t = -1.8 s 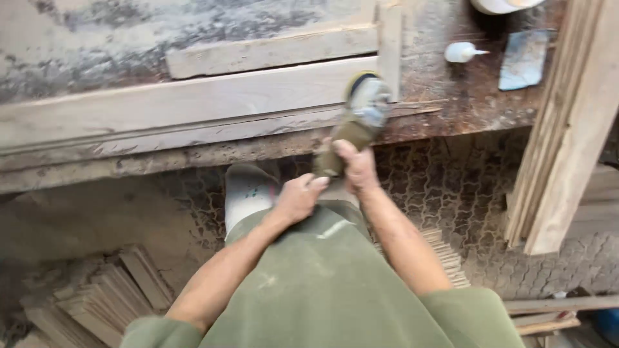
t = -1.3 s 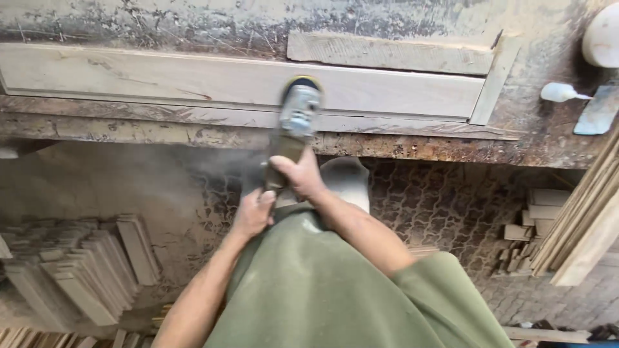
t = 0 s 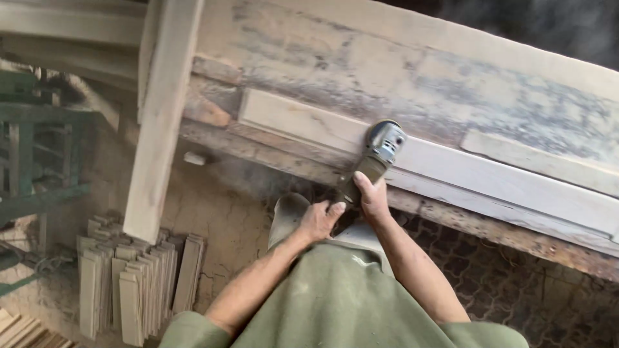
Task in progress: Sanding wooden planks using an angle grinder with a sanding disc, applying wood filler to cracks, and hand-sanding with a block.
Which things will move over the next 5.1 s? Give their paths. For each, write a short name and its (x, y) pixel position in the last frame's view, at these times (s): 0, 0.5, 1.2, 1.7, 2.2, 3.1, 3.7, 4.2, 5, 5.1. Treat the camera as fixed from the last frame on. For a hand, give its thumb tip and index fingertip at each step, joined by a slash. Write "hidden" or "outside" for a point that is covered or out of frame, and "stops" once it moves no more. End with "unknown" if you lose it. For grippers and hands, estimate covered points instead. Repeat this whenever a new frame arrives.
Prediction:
olive angle grinder with yellow-rimmed sanding disc: (370, 168) (247, 149) (481, 213) (306, 151) (291, 156) (374, 180) (332, 167) (263, 146) (303, 177) (355, 196)
left hand: (344, 204)/(335, 220) (242, 193)/(252, 219) (437, 235)/(415, 244) (289, 201)/(289, 223) (275, 200)/(277, 223) (345, 222)/(333, 235) (311, 213)/(311, 230) (247, 197)/(253, 216) (296, 230)/(300, 251) (337, 244)/(336, 256)
right hand: (354, 177)/(358, 168) (230, 162)/(239, 151) (461, 213)/(456, 205) (288, 168)/(298, 155) (275, 168)/(284, 161) (351, 193)/(363, 178) (316, 181)/(323, 173) (241, 164)/(251, 153) (283, 195)/(291, 184) (338, 210)/(338, 201)

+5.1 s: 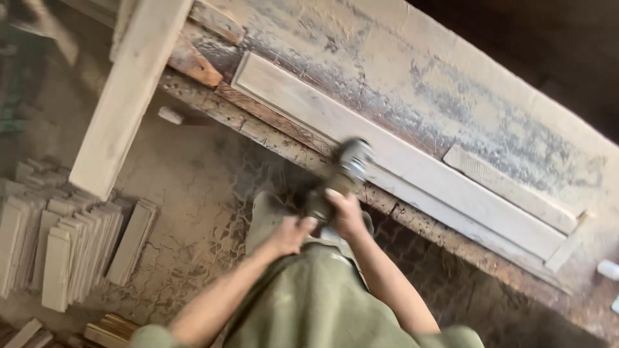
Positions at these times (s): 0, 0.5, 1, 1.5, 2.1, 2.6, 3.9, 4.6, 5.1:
olive angle grinder with yellow-rimmed sanding disc: (340, 178) (441, 296) outside outside (584, 335) (608, 343) hidden hidden hidden
small white glue bottle with nozzle: (609, 270) (609, 270) (609, 270) (609, 270) (611, 275) (551, 296) (307, 282) (226, 179) (219, 145)
white plastic tub of brown wood filler: outside outside outside outside outside outside (420, 128) (420, 67) (428, 61)
left hand: (313, 219)/(309, 231) (384, 328)/(374, 304) (385, 347)/(394, 336) (420, 333)/(405, 321) (581, 274)/(585, 265) (523, 286)/(517, 269) (325, 274)/(317, 271) (254, 180)/(247, 182) (246, 155)/(240, 158)
right hand: (325, 188)/(325, 180) (430, 297)/(418, 274) outside outside (561, 335)/(578, 340) outside (414, 154)/(414, 151) (403, 77)/(406, 78) (265, 94)/(266, 93)

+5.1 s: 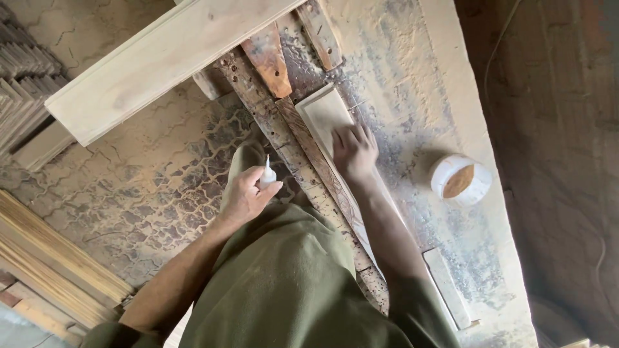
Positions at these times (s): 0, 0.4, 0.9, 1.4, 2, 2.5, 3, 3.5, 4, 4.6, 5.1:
small white glue bottle with nozzle: (267, 175) (241, 168) (246, 136) (292, 105) (327, 94) (331, 89) (331, 90) (326, 97) (334, 105) (346, 261) (346, 326)
left hand: (280, 182)/(270, 177) (261, 182)/(252, 177) (267, 154)/(255, 148) (292, 127)/(283, 119) (318, 115)/(308, 114) (319, 109)/(309, 109) (319, 110)/(309, 110) (318, 115)/(307, 115) (320, 117)/(306, 116) (311, 228)/(315, 224) (430, 241)/(427, 203)
right hand: (337, 130)/(339, 132) (283, 135)/(316, 99) (287, 132)/(318, 99) (293, 142)/(316, 102) (328, 179)/(337, 148) (329, 177)/(338, 148) (328, 176)/(337, 147) (328, 175)/(338, 146) (328, 181)/(345, 151) (314, 229)/(319, 218) (325, 293)/(329, 285)

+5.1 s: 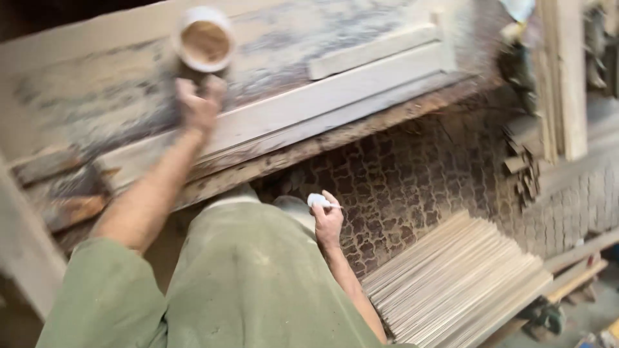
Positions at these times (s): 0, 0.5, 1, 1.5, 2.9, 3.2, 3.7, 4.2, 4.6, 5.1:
olive angle grinder with yellow-rimmed sanding disc: (518, 64) (518, 64) (518, 64) (518, 64) (473, 157) (403, 195) (372, 168) (433, 112) (366, 115) (429, 96)
small white glue bottle with nozzle: (320, 202) (345, 209) (371, 186) (437, 101) (511, 13) stops
white plastic tub of brown wood filler: (204, 41) (232, 62) (348, 179) (422, 97) (511, 13) stops
left hand: (220, 87)/(192, 86) (219, 77)/(221, 77) (341, 163)/(347, 161) (416, 88)/(420, 80) (460, 204)/(438, 182) (403, 250)/(392, 247) (375, 248)/(363, 237) (424, 168)/(407, 175) (356, 174)/(373, 196) (410, 143)/(398, 164)
right hand: (314, 205)/(323, 194) (337, 211)/(351, 202) (361, 185)/(379, 179) (472, 138)/(486, 126) (451, 189)/(439, 157) (409, 212)/(372, 192) (356, 196)/(351, 178) (420, 121)/(410, 118) (342, 143)/(340, 133) (411, 112)/(401, 107)

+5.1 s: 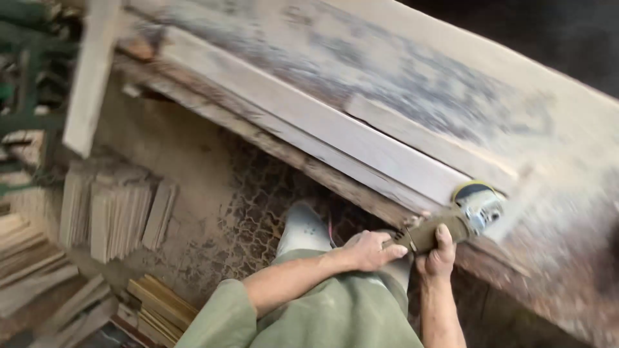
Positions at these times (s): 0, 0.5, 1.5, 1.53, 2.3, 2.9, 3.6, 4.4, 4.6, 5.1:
olive angle grinder with yellow-rimmed sanding disc: (447, 224) (199, 106) (107, 73) (107, 75) (376, 172) (223, 111) (132, 99) (366, 176) (272, 140) (108, 97)
left hand: (402, 248)/(381, 254) (205, 162)/(210, 178) (115, 127)/(125, 154) (114, 126)/(124, 156) (337, 204)/(325, 211) (210, 156)/(213, 171) (129, 144)/(136, 176) (309, 194)/(307, 203) (236, 171)/(241, 184) (124, 149)/(131, 173)
right hand: (430, 220)/(428, 208) (200, 121)/(211, 119) (100, 94)/(116, 87) (102, 94)/(117, 87) (372, 181)/(374, 175) (220, 126)/(229, 123) (127, 117)/(145, 111) (394, 191)/(390, 181) (289, 155)/(292, 151) (101, 117)/(113, 107)

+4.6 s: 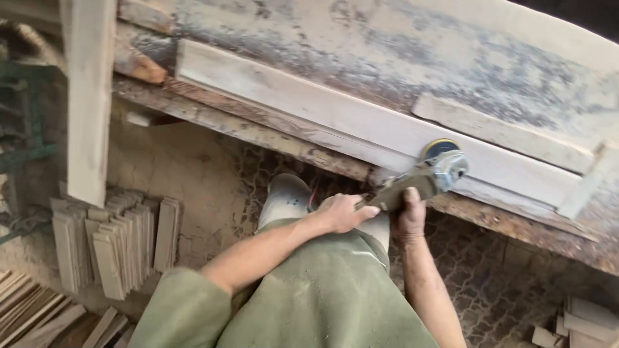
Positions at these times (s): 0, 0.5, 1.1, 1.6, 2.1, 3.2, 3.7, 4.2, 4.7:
olive angle grinder with yellow-rimmed sanding disc: (418, 182) (181, 126) (259, 156) (440, 265) outside outside outside outside outside
long pale wooden plank with grooved edges: (372, 126) (372, 126) (372, 126) (372, 126) (372, 126) (372, 126) (379, 153) (365, 154) (332, 189)
left hand: (375, 214)/(357, 218) (207, 185)/(215, 210) (257, 204)/(265, 225) (385, 306)/(380, 276) outside/(391, 327) (379, 253)/(363, 230) (380, 167)/(371, 153) (378, 163)/(375, 144) (329, 210)/(325, 182)
right hand: (407, 186)/(402, 179) (184, 152)/(190, 136) (261, 178)/(264, 168) (426, 263)/(419, 248) outside (610, 271)/outside unknown

